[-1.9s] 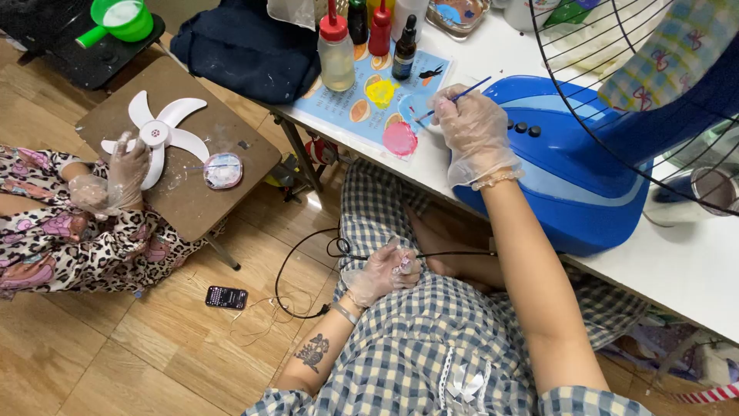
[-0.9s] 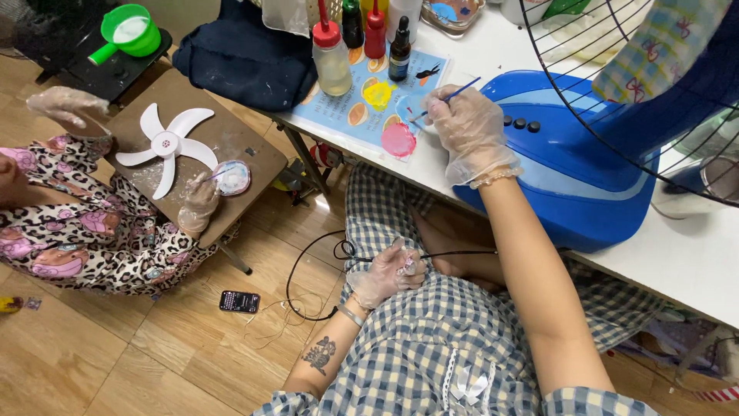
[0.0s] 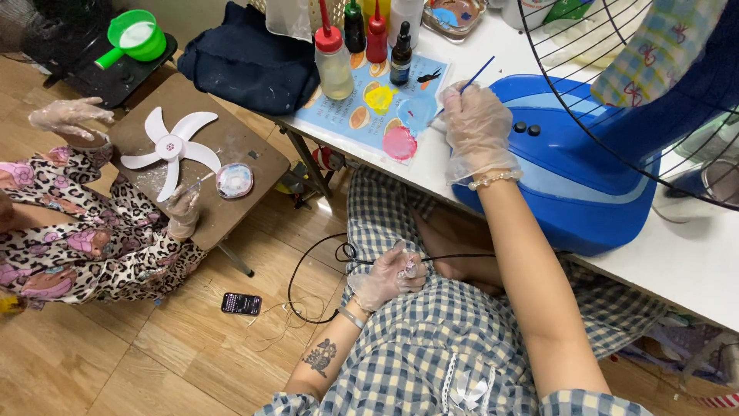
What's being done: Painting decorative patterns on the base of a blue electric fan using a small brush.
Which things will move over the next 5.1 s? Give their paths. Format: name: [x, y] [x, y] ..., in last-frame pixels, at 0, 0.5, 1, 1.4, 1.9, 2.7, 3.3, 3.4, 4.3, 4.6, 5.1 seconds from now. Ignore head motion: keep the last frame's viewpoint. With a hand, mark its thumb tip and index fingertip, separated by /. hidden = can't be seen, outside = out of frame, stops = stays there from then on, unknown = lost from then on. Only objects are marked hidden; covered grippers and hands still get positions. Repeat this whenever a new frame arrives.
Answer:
small blue paintbrush: [461, 91] [461, 90] [463, 88] [461, 88] [456, 91] [453, 91] [461, 86] [471, 106] [611, 204] [591, 195] [604, 202]
right hand: [454, 92]/[460, 100] [455, 91]/[456, 93] [453, 87]/[454, 95] [450, 91]/[452, 95] [443, 88]/[441, 97] [440, 91]/[442, 93] [443, 77]/[439, 68] [442, 97]/[432, 99] [592, 183]/[574, 200] [574, 174]/[557, 197] [588, 181]/[570, 203]

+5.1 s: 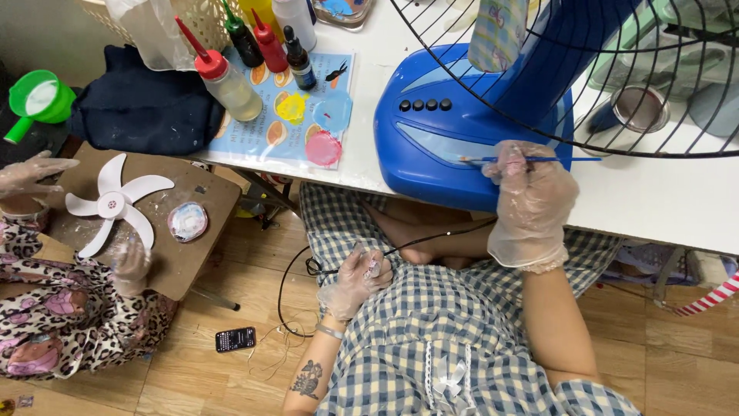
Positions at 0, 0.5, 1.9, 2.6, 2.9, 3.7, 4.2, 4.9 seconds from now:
small blue paintbrush: [529, 159] [500, 155] [511, 150] [523, 146] [537, 148] [508, 143] [508, 144] [701, 92]
right hand: [509, 142]/[499, 167] [480, 135]/[473, 160] [504, 134]/[490, 149] [516, 134]/[500, 139] [517, 129]/[496, 132] [484, 133]/[478, 136] [485, 135]/[477, 131] [691, 86]/[689, 93]

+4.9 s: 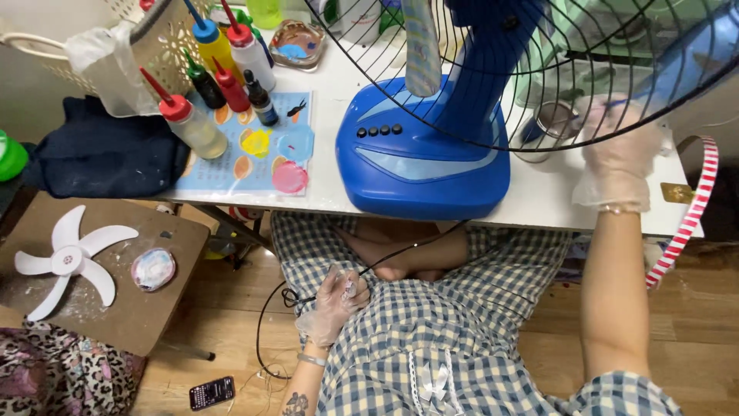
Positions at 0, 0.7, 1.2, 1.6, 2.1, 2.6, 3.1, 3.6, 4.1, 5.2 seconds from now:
small blue paintbrush: [606, 106] [458, 133] [335, 155] [313, 116] [314, 113] [325, 111] [334, 104] [331, 108] [337, 100] [333, 108]
right hand: [598, 102]/[598, 108] [617, 99]/[610, 112] [315, 162]/[321, 156] [299, 122]/[303, 119] [302, 113]/[303, 120] [316, 118]/[317, 119] [326, 110]/[328, 110] [324, 110]/[327, 111] [329, 108]/[331, 107] [326, 114]/[328, 115]

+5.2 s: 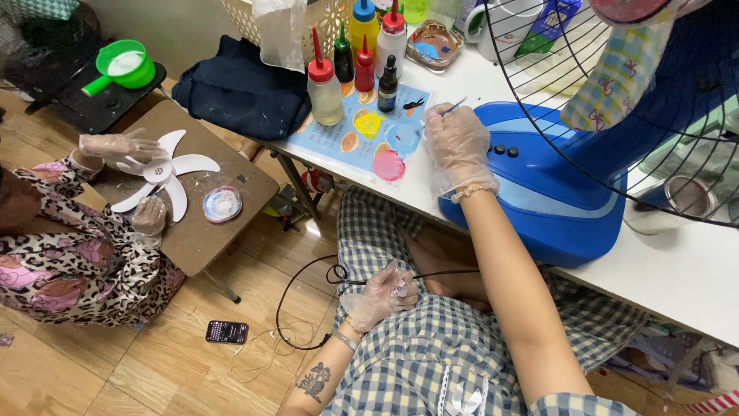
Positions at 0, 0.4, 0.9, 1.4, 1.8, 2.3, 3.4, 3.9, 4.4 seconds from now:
small blue paintbrush: [445, 113] [445, 113] [440, 115] [446, 111] [438, 114] [435, 116] stops
right hand: [437, 117]/[436, 118] [439, 114]/[438, 116] [428, 115]/[425, 117] [435, 112]/[434, 112] [419, 114]/[415, 114] [427, 119]/[422, 121] [426, 119]/[418, 122] [422, 119]/[415, 120] [425, 114]/[413, 115]

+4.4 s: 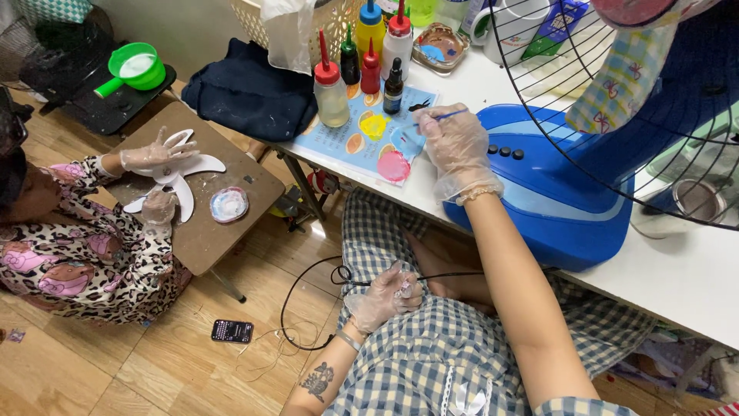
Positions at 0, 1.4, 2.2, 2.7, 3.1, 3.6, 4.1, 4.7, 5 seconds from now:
small blue paintbrush: [434, 119] [430, 122] [433, 125] [530, 231] [609, 234] [544, 197] [509, 176] stops
right hand: [429, 116]/[417, 117] [421, 123]/[413, 128] [415, 122]/[417, 130] [504, 216]/[484, 203] [589, 219]/[578, 226] [523, 182]/[516, 201] [497, 167]/[493, 180] [486, 168]/[490, 172] [489, 168]/[493, 177]

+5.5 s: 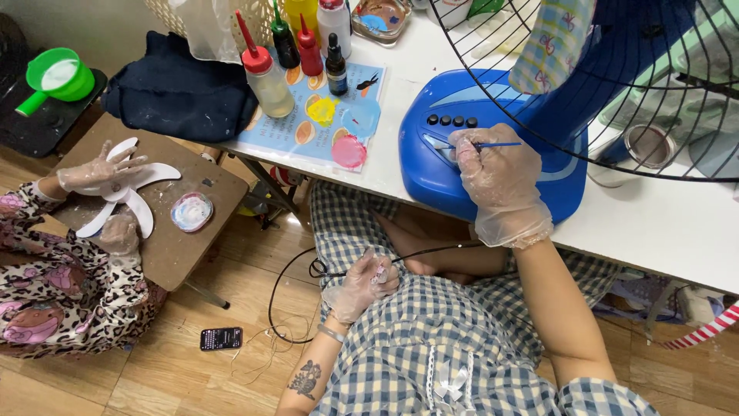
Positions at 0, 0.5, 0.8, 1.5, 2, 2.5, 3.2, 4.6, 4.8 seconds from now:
small blue paintbrush: [477, 146] [492, 155] [506, 163] [379, 111] [387, 92] [398, 103] [488, 139] [507, 151] [496, 149]
right hand: [456, 145]/[462, 144] [472, 151]/[478, 152] [486, 162]/[487, 162] [362, 115]/[358, 113] [375, 100]/[372, 104] [387, 102]/[390, 121] [473, 134]/[458, 139] [482, 145]/[492, 152] [469, 142]/[480, 150]

